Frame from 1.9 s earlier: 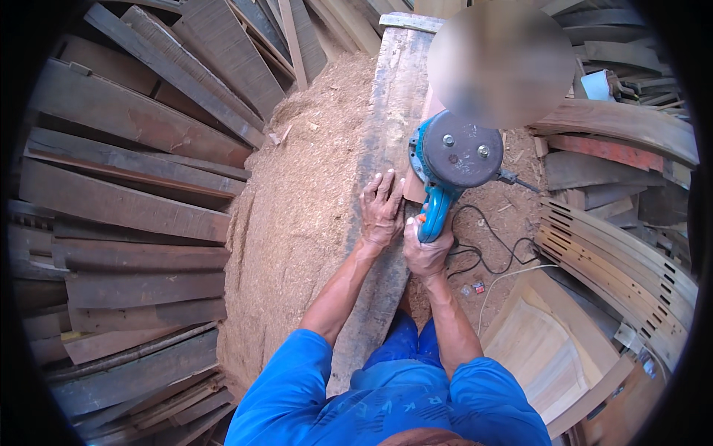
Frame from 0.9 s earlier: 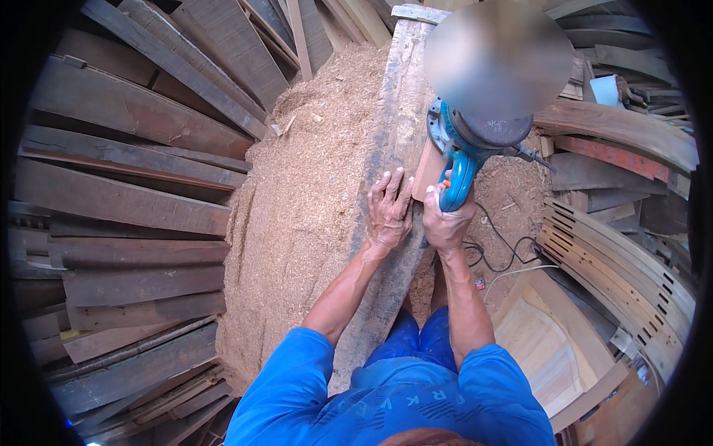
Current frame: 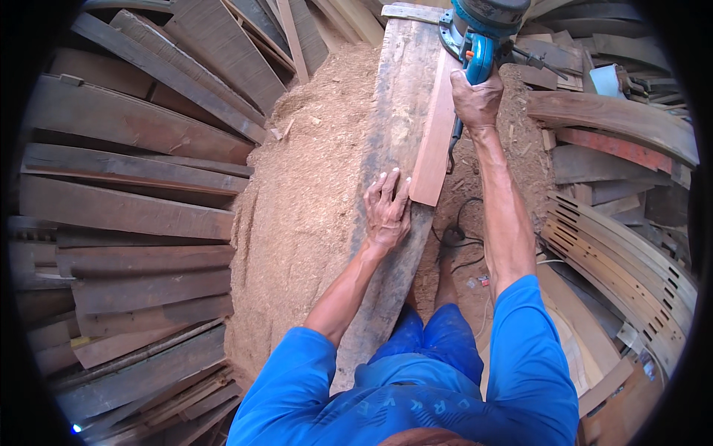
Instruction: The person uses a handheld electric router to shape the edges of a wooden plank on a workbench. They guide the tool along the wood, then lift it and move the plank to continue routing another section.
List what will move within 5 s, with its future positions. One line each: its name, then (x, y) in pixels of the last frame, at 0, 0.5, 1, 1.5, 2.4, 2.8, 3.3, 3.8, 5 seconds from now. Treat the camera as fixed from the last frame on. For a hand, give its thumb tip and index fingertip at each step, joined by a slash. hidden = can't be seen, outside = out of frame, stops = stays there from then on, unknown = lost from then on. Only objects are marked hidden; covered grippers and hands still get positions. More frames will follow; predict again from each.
teal electric router with wooden guide: (481, 27) (464, 159) (469, 118) (484, 16) (447, 213) (454, 178) (482, 60) (467, 166) (468, 148)
right hand: (459, 71)/(469, 53) (427, 224)/(438, 212) (431, 181)/(443, 168) (465, 62)/(473, 44) (411, 272)/(424, 262) (414, 243)/(428, 232) (456, 118)/(464, 101) (431, 232)/(445, 220) (441, 204)/(454, 188)

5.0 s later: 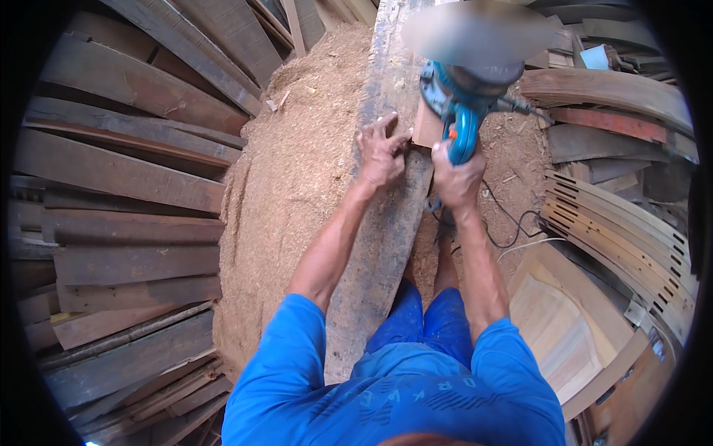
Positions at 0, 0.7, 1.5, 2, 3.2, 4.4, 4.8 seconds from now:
teal electric router with wooden guide: (466, 87) (452, 163) (458, 131) (462, 86) (444, 168) outside (458, 121)
short pinkish wooden plank: (427, 123) (427, 123) (427, 123) (427, 123) (427, 123) (436, 61) (442, 50)
left hand: (400, 146)/(406, 129) (416, 77)/(419, 88) (385, 71)/(407, 87) (405, 163)/(408, 133) (380, 134)/(380, 115) (415, 113)/(413, 105) (378, 89)/(397, 96)
right hand: (442, 144)/(454, 129) (407, 227)/(417, 218) (413, 201)/(423, 191) (424, 151)/(436, 141) (409, 227)/(423, 209) (450, 36)/(459, 23) (419, 191)/(432, 176)

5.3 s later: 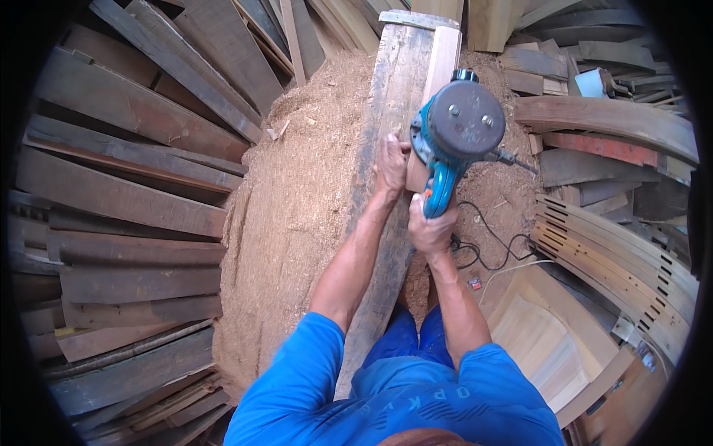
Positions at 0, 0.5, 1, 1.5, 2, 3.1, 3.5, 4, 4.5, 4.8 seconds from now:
teal electric router with wooden guide: (458, 130) (472, 18) (516, 84) (494, 230) (498, 265) (499, 251) (499, 257) stops
short pinkish wooden plank: (438, 84) (433, 95) (432, 92) (424, 90) (420, 103) (416, 127) (415, 131) (425, 144) (389, 183) (383, 179)
left hand: (392, 135)/(398, 134) (418, 148)/(408, 141) (429, 156)/(401, 136) (422, 152)/(394, 131) (410, 184)/(388, 141) (402, 203)/(394, 165) (399, 208)/(377, 175) (412, 190)/(419, 188) (373, 254)/(349, 231) (372, 251)/(341, 220)
right hand: (420, 195)/(431, 186) (450, 62)/(457, 49) (513, 88)/(513, 94) (499, 229)/(497, 235) (503, 267)/(502, 272) (508, 258)/(506, 264) stops

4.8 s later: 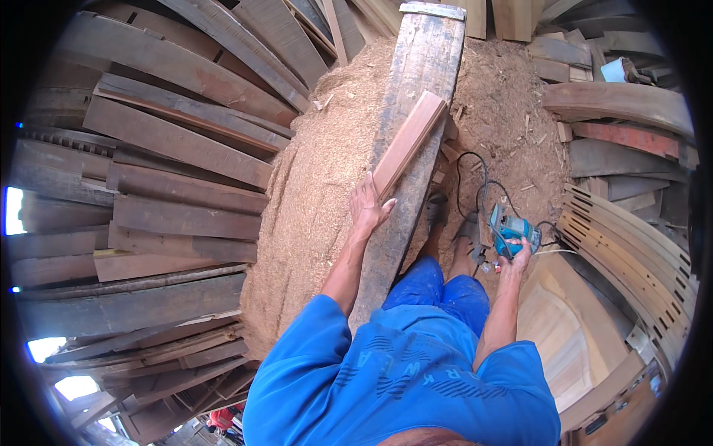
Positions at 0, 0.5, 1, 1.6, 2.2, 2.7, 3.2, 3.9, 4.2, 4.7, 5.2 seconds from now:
teal electric router with wooden guide: (513, 232) (513, 227) (518, 226) (527, 230) (550, 281) (538, 355) (500, 353) (422, 358) (407, 350) (401, 353) (395, 355)
short pinkish wooden plank: (407, 143) (382, 161) (328, 186) (316, 185) stops
left hand: (392, 203)/(367, 174) (378, 208)/(368, 190) (346, 218)/(332, 209) (478, 289)/(474, 285) unknown
right hand: (524, 237)/(520, 241) (527, 233)/(522, 237) (531, 234)/(525, 237) (537, 241)/(533, 244) (548, 297)/(547, 295) (505, 372)/(517, 359) (462, 398)/(482, 367) (392, 391)/(415, 362) (378, 381)/(400, 356) (401, 414)/(419, 382) (395, 381)/(409, 381)

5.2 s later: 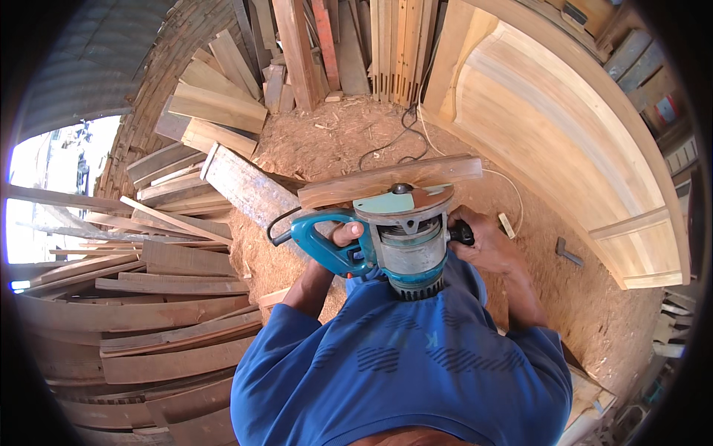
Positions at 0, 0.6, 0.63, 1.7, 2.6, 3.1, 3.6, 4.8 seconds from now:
right hand: (455, 247)/(454, 227) (463, 236)/(459, 218) (463, 236)/(459, 217) (474, 228)/(465, 221) (474, 218)/(461, 213) (472, 225)/(461, 222) (469, 232)/(457, 227) (465, 247)/(457, 220)

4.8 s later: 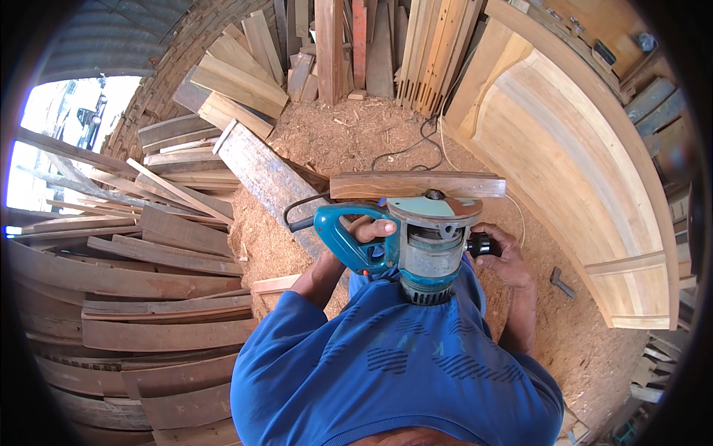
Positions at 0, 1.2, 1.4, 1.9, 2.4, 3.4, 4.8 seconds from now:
right hand: (478, 257)/(472, 231) (450, 278)/(434, 244) (432, 281)/(442, 244) (541, 186)/(528, 210) (466, 165)/(467, 149) (544, 174)/(534, 201) (489, 240)/(473, 259)

